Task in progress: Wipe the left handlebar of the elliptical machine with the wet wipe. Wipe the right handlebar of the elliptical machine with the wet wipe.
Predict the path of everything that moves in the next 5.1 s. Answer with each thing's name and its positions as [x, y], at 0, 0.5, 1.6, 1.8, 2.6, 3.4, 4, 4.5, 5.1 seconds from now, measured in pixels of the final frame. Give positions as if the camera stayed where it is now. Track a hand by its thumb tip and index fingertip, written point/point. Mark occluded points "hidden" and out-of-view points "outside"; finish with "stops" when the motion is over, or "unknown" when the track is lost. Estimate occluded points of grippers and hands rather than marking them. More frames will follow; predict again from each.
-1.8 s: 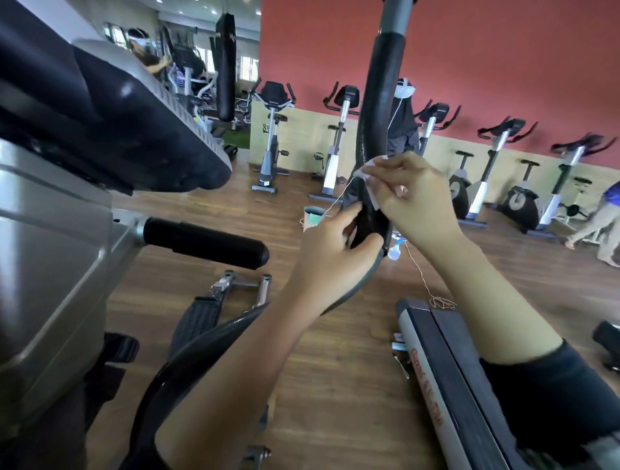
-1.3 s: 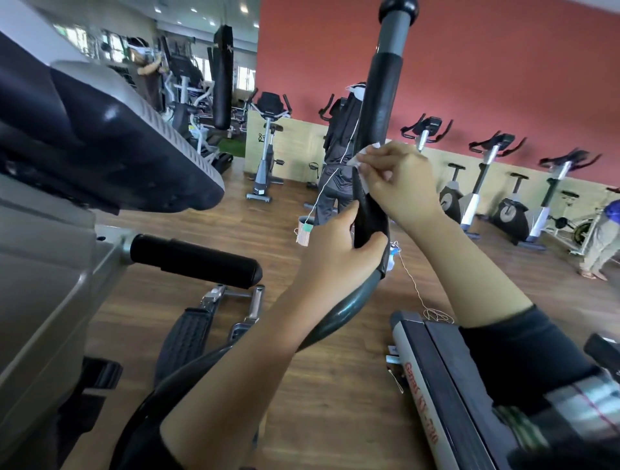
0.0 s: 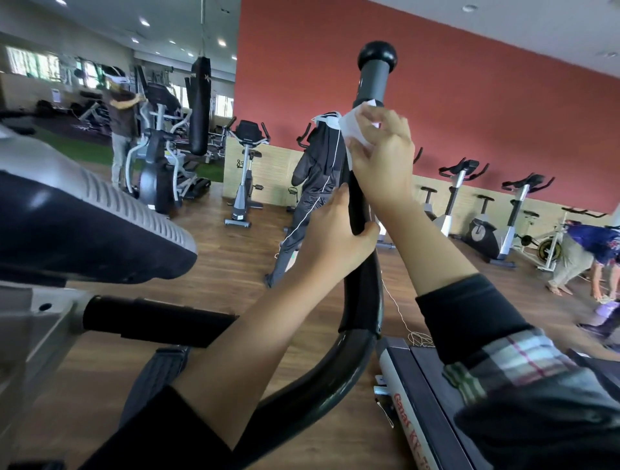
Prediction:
white wet wipe: [356, 126] [359, 123] [374, 166] [375, 192] outside hidden hidden hidden hidden
left hand: [370, 213]/[353, 175] [367, 208]/[346, 171] [346, 213]/[341, 197] [343, 235]/[320, 206] unknown
right hand: [358, 143]/[359, 118] [360, 135]/[362, 114] [384, 177]/[379, 160] [386, 205]/[382, 183] outside unknown

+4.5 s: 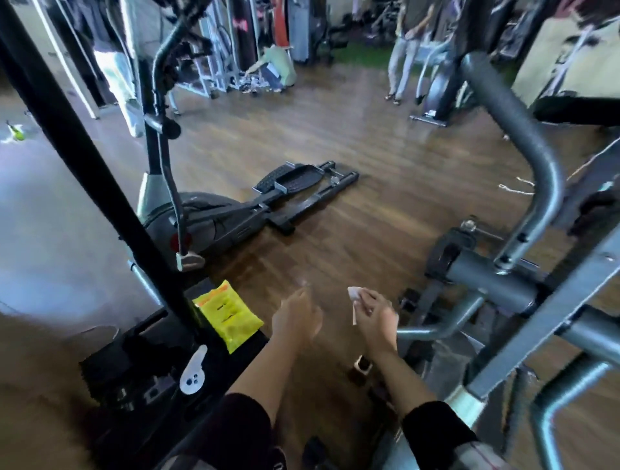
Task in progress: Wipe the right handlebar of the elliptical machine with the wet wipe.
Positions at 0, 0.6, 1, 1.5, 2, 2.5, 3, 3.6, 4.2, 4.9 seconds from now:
white wet wipe: [355, 297] [464, 104] [494, 25] [486, 30] [492, 10] outside outside outside outside outside
left hand: [316, 309]/[310, 294] [389, 124]/[388, 105] [454, 14]/outside outside outside outside outside outside outside outside
right hand: [358, 303]/[358, 293] [463, 111]/[473, 97] [501, 25]/[507, 12] [487, 13]/[487, 11] outside outside outside outside outside outside

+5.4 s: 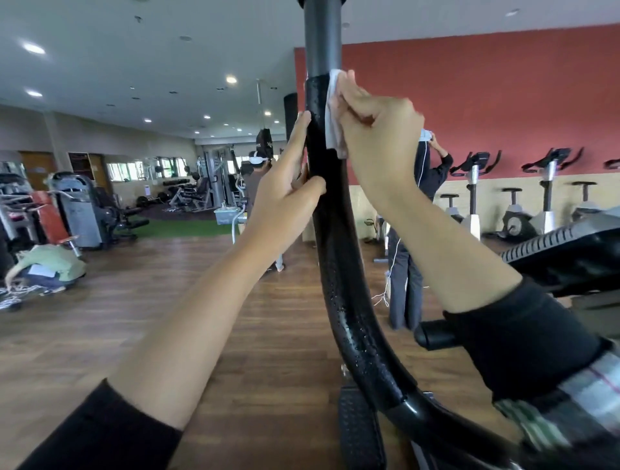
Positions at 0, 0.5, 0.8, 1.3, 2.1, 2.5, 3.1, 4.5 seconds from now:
white wet wipe: [335, 114] [335, 150] [337, 201] [350, 246] [361, 321] [364, 348] [352, 338] [328, 287]
left hand: [320, 185]/[309, 111] [319, 196]/[304, 140] [321, 209]/[308, 158] [321, 230]/[310, 182] [330, 285]/[318, 234] [330, 296]/[320, 244] [329, 264]/[312, 212] [320, 218]/[312, 170]
right hand: [340, 91]/[334, 79] [336, 135]/[336, 118] [334, 186]/[331, 177] [343, 223]/[344, 207] [361, 311]/[364, 277] [364, 340]/[366, 302] [356, 351]/[364, 317] [327, 291]/[334, 264]

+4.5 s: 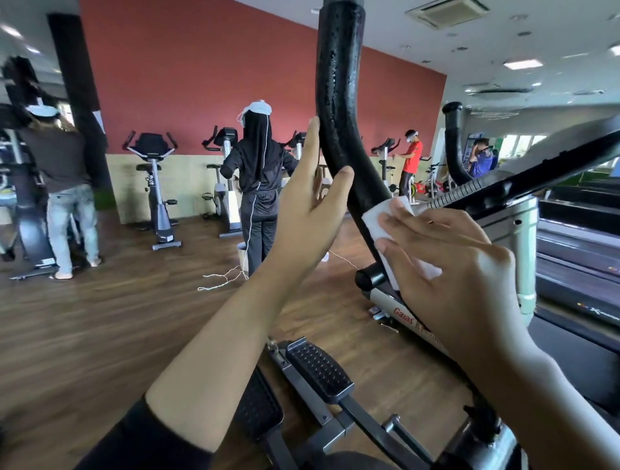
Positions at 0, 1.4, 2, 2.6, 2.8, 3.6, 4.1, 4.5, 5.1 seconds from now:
white wet wipe: [389, 235] [338, 173] [332, 135] [323, 121] [320, 105] [316, 93] [314, 96] [318, 104] [326, 148]
left hand: [345, 168]/[317, 114] [322, 113]/[324, 56] [324, 101]/[329, 45] [337, 100]/[352, 36] [336, 97]/[353, 39] [345, 102]/[349, 34] [345, 105]/[367, 47] [349, 118]/[377, 68] [360, 138]/[379, 80]
right hand: [391, 239]/[392, 212] [339, 165]/[345, 147] [336, 132]/[337, 107] [322, 112]/[332, 87] [316, 92]/[328, 66] [314, 84]/[317, 58] [314, 94]/[316, 70] [316, 102]/[317, 75] [326, 151]/[321, 125]

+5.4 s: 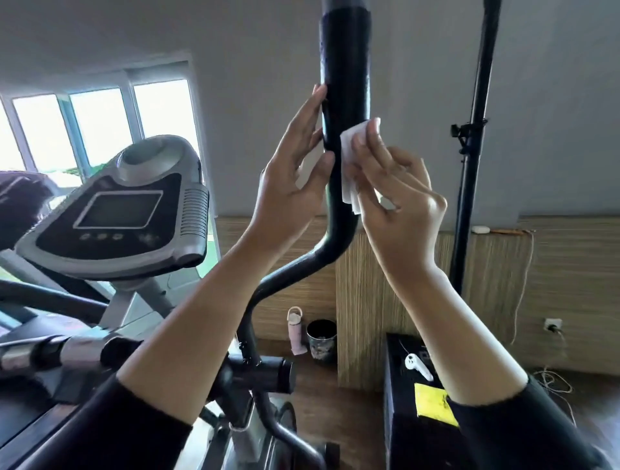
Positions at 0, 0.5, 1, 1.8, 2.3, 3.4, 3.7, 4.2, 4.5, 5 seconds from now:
white wet wipe: [355, 164] [353, 188] [350, 207] [345, 227] [342, 242] [338, 299] [363, 391] outside outside hidden
left hand: [328, 158]/[313, 104] [331, 178]/[315, 127] [331, 196]/[315, 149] [327, 225]/[318, 191] [320, 245]/[320, 220] [306, 298]/[308, 276] [327, 394]/[331, 375] outside outside outside
right hand: [359, 166]/[365, 140] [353, 198]/[362, 173] [348, 217]/[354, 200] [346, 231]/[351, 218] [339, 248]/[348, 236] [339, 305]/[340, 288] [362, 392]/[361, 374] outside outside unknown

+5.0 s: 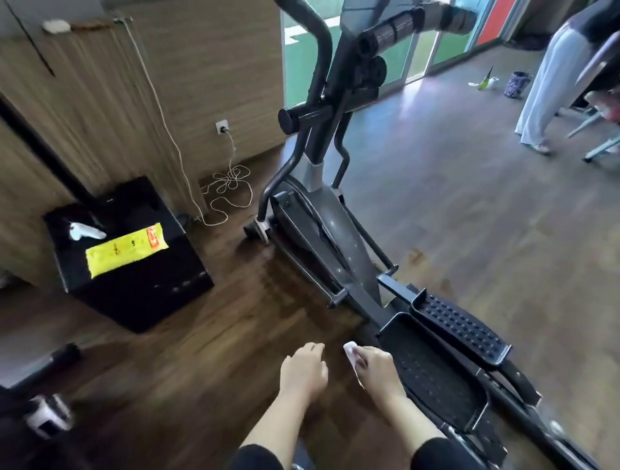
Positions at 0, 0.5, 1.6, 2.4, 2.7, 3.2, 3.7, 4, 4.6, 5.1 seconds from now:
white wet wipe: [352, 357] [361, 252] outside outside outside outside outside outside outside outside
left hand: [323, 360]/[322, 340] [328, 253]/[325, 243] outside outside outside outside outside outside outside outside
right hand: [354, 355]/[360, 363] [361, 243]/[361, 259] outside outside outside outside outside outside outside outside

